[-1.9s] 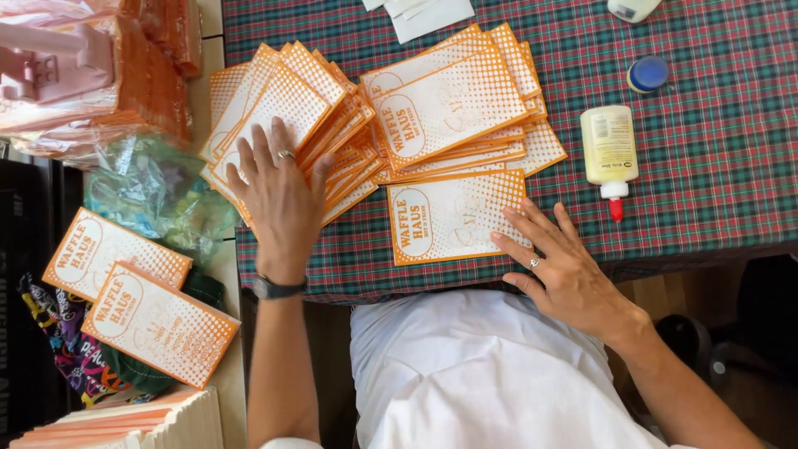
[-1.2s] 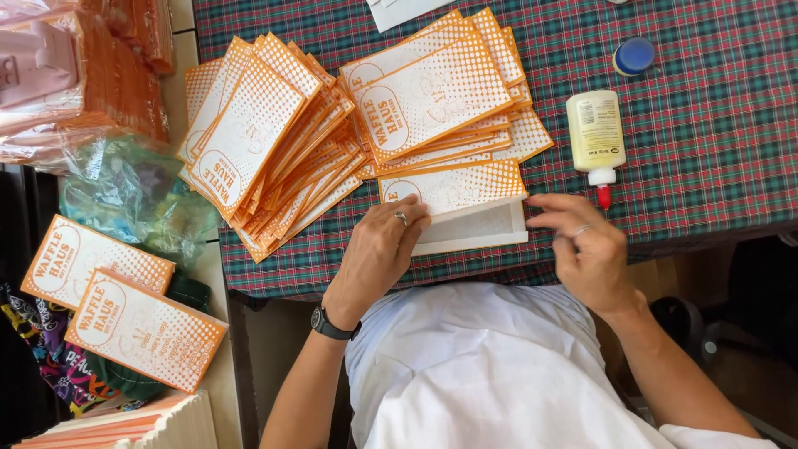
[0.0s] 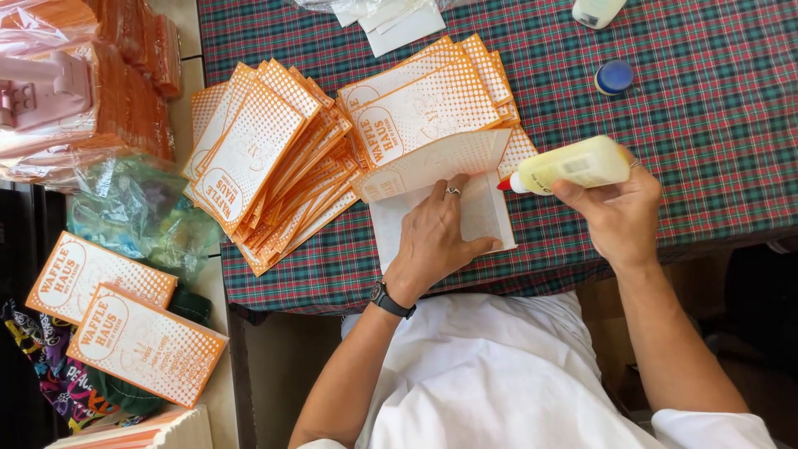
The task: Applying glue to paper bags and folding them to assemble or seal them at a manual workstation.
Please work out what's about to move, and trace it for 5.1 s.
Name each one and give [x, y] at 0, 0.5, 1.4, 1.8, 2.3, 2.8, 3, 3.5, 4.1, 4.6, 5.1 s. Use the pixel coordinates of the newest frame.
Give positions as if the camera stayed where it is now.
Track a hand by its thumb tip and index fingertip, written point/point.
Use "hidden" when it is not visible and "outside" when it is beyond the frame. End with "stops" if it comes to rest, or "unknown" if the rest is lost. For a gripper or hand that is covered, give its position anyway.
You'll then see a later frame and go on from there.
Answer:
glue bottle with red nozzle: [570, 167] [555, 158] [585, 225] [530, 246] [430, 263] [583, 165] [577, 171] stops
orange and white Waffle Haus paper bag: [439, 200] [435, 196] [432, 191] [429, 188] [427, 187] [432, 216] [442, 217] [441, 216] [438, 216] [439, 218] [432, 220]
left hand: [496, 245]/[465, 180] [495, 264]/[464, 177] [497, 262]/[465, 178] [463, 237]/[458, 183] [453, 196]/[463, 183] [471, 222]/[467, 206] [494, 278]/[491, 268] [414, 266]/[423, 257] [410, 264]/[420, 253] [413, 266]/[419, 256] [484, 228]/[476, 195]
right hand: [557, 185]/[576, 156] [534, 171]/[561, 151] [572, 241]/[591, 220] [518, 260]/[537, 244] [425, 273]/[433, 252] [584, 161]/[613, 138] [579, 168]/[613, 115] [502, 243]/[492, 250] [501, 244]/[493, 244] [499, 245]/[492, 211] [511, 246]/[485, 180]

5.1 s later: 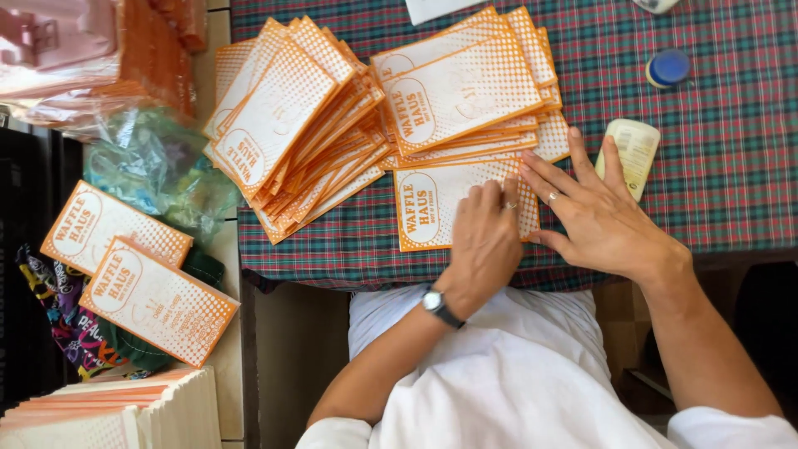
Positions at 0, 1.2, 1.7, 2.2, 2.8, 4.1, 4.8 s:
glue bottle with red nozzle: [627, 161] [627, 161] [627, 161] [627, 161] [627, 161] [622, 167] [588, 180]
orange and white Waffle Haus paper bag: [461, 203] [425, 214] [289, 95] stops
orange and white Waffle Haus paper bag: [463, 94] [465, 131] [473, 225] [484, 218] [488, 222] [472, 211] [456, 194]
left hand: [514, 216]/[511, 181] [378, 215]/[406, 191] [391, 159]/[355, 121] [473, 270]/[475, 228] [455, 246]/[458, 240] [484, 225]/[484, 219] [502, 231]/[487, 173]
right hand: [540, 238]/[523, 166] [518, 152]/[486, 136] [567, 248]/[540, 201] [582, 248]/[556, 211] [582, 241]/[541, 238] [623, 169]/[637, 144] [571, 197]/[601, 171]

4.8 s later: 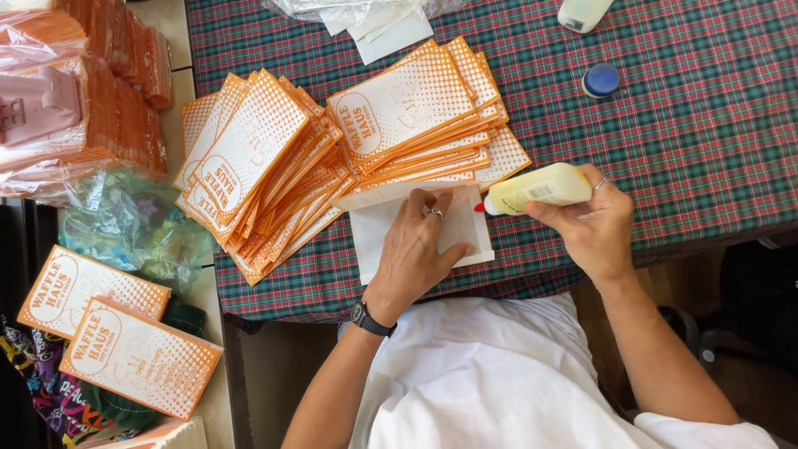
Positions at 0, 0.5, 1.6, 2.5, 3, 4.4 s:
glue bottle with red nozzle: [539, 191] [536, 171] [516, 252] [568, 176] stops
left hand: [468, 247]/[447, 194] [473, 274]/[448, 190] [446, 248]/[443, 208] [453, 238]/[448, 221] [421, 288]/[419, 283] [392, 278]/[403, 268]
right hand: [527, 208]/[550, 181] [520, 182]/[546, 166] [509, 265]/[528, 246] [571, 169]/[567, 150] [557, 194]/[558, 202] [486, 257]/[480, 248]

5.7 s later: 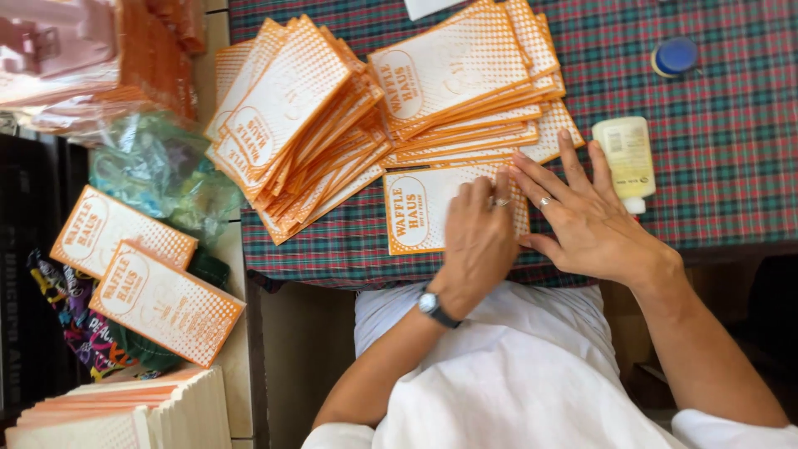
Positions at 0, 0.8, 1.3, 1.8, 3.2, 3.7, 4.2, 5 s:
orange and white Waffle Haus paper bag: [455, 208] [454, 205] [275, 109] [288, 91] stops
orange and white Waffle Haus paper bag: [449, 65] [447, 62] [479, 137] [483, 206] [485, 207] [478, 203] [480, 205] [470, 184]
left hand: [517, 221]/[501, 169] [509, 281]/[471, 190] [257, 162]/[272, 96] [486, 251]/[472, 195] [525, 223]/[538, 199] [547, 219]/[520, 202] [548, 254]/[522, 201] [540, 247]/[519, 163]
right hand: [524, 241]/[513, 168] [507, 127]/[495, 102] [533, 164]/[500, 150] [587, 242]/[551, 184] [579, 214]/[540, 187] [555, 246]/[551, 249] [555, 237]/[558, 215] [608, 196]/[645, 172]

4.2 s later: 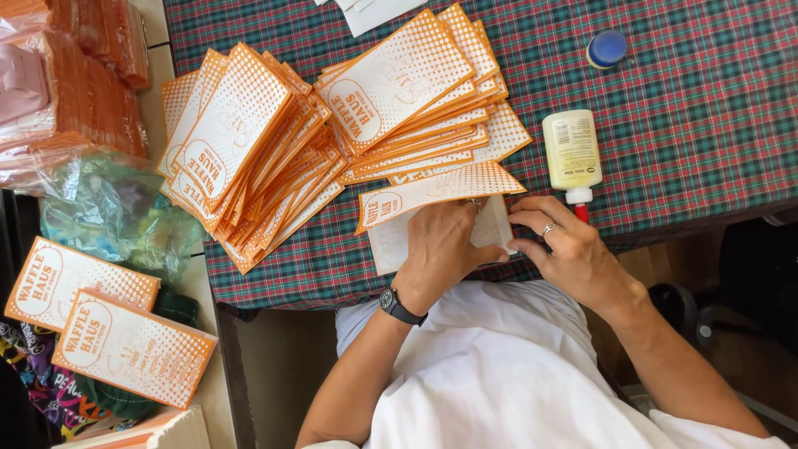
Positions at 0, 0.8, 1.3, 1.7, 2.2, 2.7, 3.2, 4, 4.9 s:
glue bottle with red nozzle: [572, 156] [571, 173] [551, 149] [570, 209] [586, 220] [495, 247] [497, 221] [579, 163] [579, 163]
orange and white Waffle Haus paper bag: [440, 215] [428, 195] [433, 207] [434, 213] [435, 212] [428, 214] [427, 211] [434, 218] [430, 217]
left hand: [505, 255]/[476, 207] [497, 250]/[466, 172] [491, 271]/[467, 165] [492, 276]/[465, 167] [494, 246]/[468, 187] [459, 207]/[463, 192] [465, 207]/[468, 197] [410, 274]/[417, 265] [410, 270]/[415, 262]
right hand: [509, 239]/[508, 218] [550, 194]/[581, 168] [526, 163]/[558, 141] [551, 227]/[576, 203] [562, 239]/[588, 213] [478, 262]/[495, 237] [485, 248]/[503, 210] [509, 237]/[495, 244] [498, 236]/[493, 235]

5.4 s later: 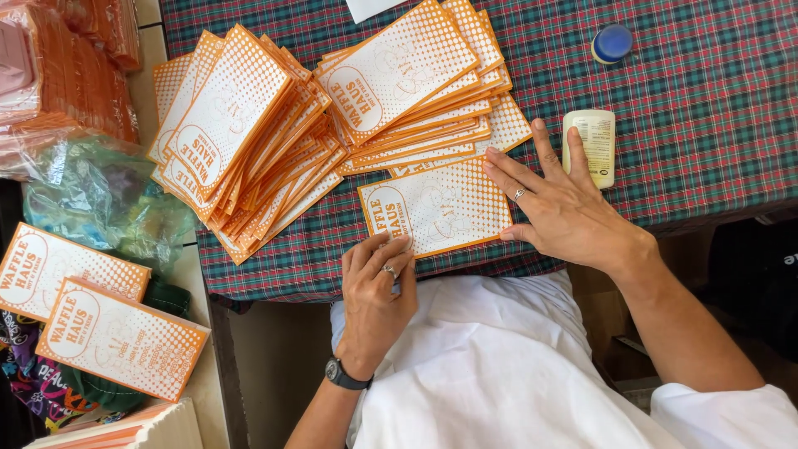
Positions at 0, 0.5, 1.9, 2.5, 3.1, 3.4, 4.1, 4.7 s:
orange and white Waffle Haus paper bag: [435, 208] [436, 209] [225, 99] stops
orange and white Waffle Haus paper bag: [399, 69] [399, 69] [445, 202] [443, 202] [447, 201] [438, 187] [445, 192] [436, 167]
left hand: [412, 255]/[411, 259] [411, 208]/[407, 175] [368, 175]/[295, 108] [448, 260]/[438, 199] [471, 192]/[470, 180] [468, 191]/[461, 182] [405, 234]/[405, 224] [416, 258]/[414, 213]
right hand: [510, 237]/[488, 163] [506, 238]/[483, 162] [523, 218]/[508, 176] [538, 216]/[523, 176] [574, 165]/[596, 103] [602, 152]/[644, 112] [432, 289]/[419, 262] [429, 285]/[411, 260]

